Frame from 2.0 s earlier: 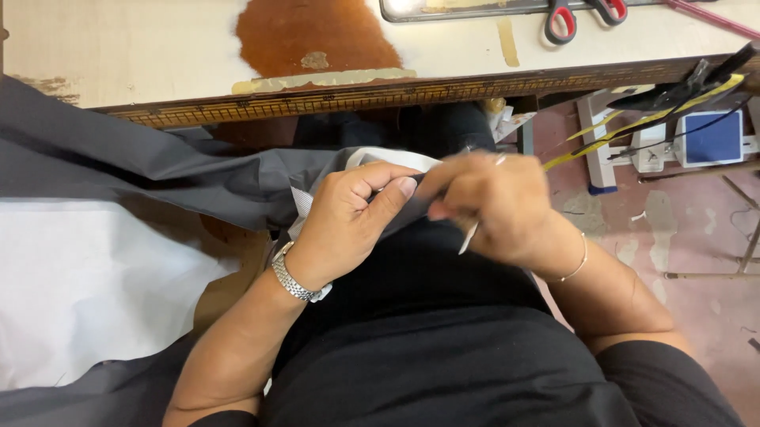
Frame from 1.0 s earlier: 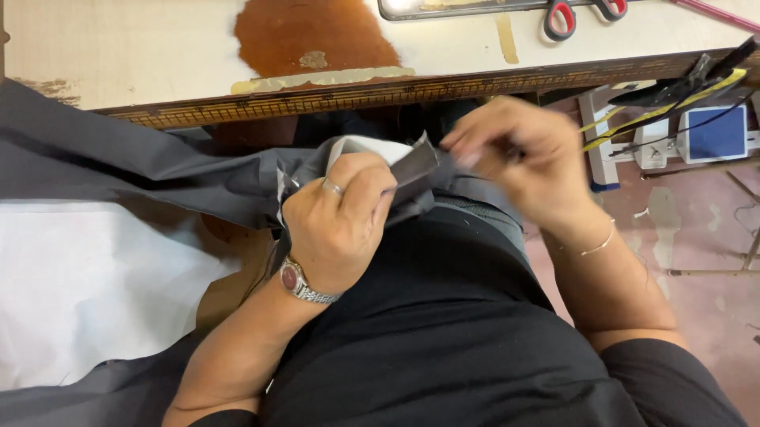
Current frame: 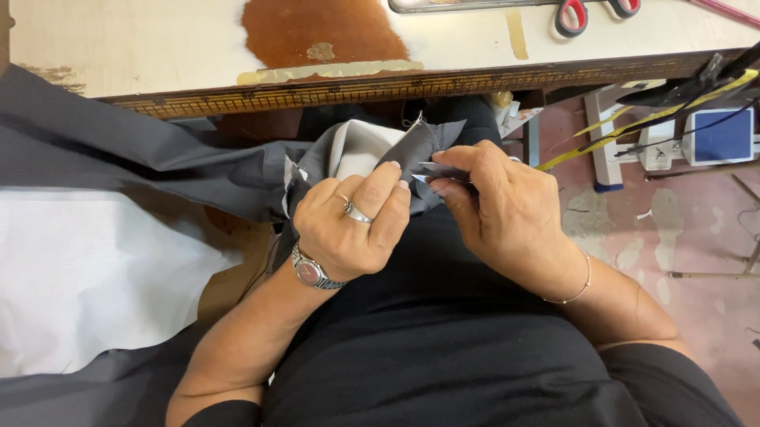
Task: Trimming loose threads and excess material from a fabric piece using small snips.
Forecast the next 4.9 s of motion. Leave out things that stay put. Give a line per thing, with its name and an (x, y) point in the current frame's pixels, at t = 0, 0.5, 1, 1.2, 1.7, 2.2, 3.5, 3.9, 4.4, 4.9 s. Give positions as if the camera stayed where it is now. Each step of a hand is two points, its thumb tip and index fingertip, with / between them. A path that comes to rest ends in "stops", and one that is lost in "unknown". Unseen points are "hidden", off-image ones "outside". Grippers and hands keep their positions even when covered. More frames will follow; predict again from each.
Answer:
small metal thread snips: (444, 173) (508, 160) (455, 186) (469, 184) (512, 177) (476, 207) (537, 117) (582, 78) (567, 64) (451, 173)
left hand: (387, 178)/(394, 194) (393, 180)/(399, 198) (404, 183)/(416, 180) (417, 188)/(418, 190) (407, 193)/(421, 192) (403, 191)/(419, 191) (410, 194)/(406, 172) (402, 206)/(377, 197) (417, 204)/(395, 186) (425, 195)/(421, 176)
right hand: (440, 176)/(445, 158) (459, 202)/(487, 141) (442, 151)/(457, 158) (430, 142)/(445, 151) (465, 213)/(464, 145) (465, 161)/(455, 165) (490, 110)/(496, 115) (536, 73)/(540, 84) (524, 77)/(558, 53) (451, 176)/(443, 149)

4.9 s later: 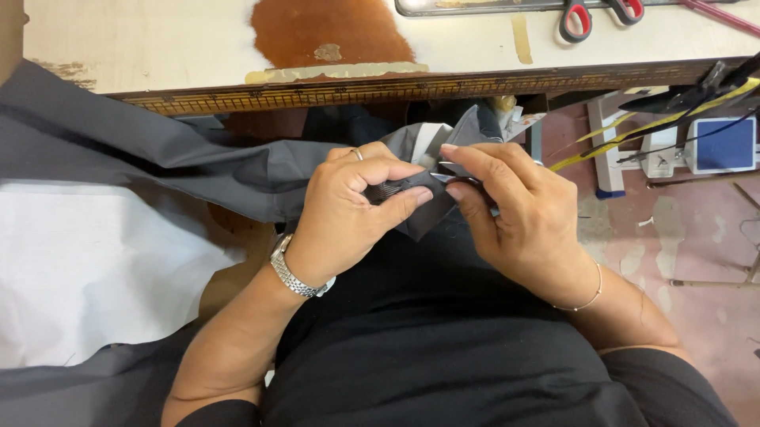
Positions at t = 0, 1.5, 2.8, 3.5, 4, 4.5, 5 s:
small metal thread snips: (456, 174) (466, 186) (550, 182) (517, 215) (521, 166) (523, 182) (471, 181)
left hand: (429, 196)/(425, 177) (417, 201)/(423, 209) (424, 204)/(425, 217) (446, 196)/(438, 186) (427, 188)/(402, 165) (422, 190)/(408, 163) (420, 185)/(407, 164)
right hand: (456, 177)/(448, 150) (457, 189)/(452, 167) (496, 208)/(522, 150) (481, 179)/(495, 190) (461, 167)/(471, 169) (475, 151)/(477, 152) (474, 184)/(470, 160)

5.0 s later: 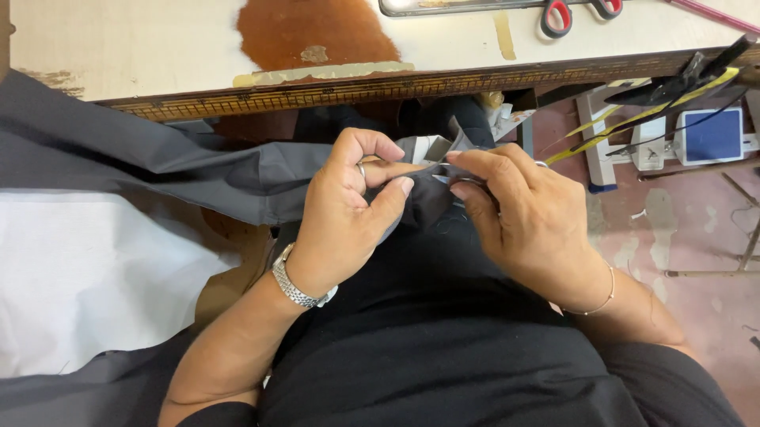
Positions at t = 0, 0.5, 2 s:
dark gray garment with white lining: (271, 183) (272, 183) (234, 182)
small metal thread snips: (457, 176) (484, 146) (506, 177)
left hand: (407, 181)/(394, 161) (423, 199)/(410, 176) (349, 156)/(370, 157)
right hand: (460, 179)/(456, 155) (478, 156)/(482, 131) (486, 130)/(525, 147)

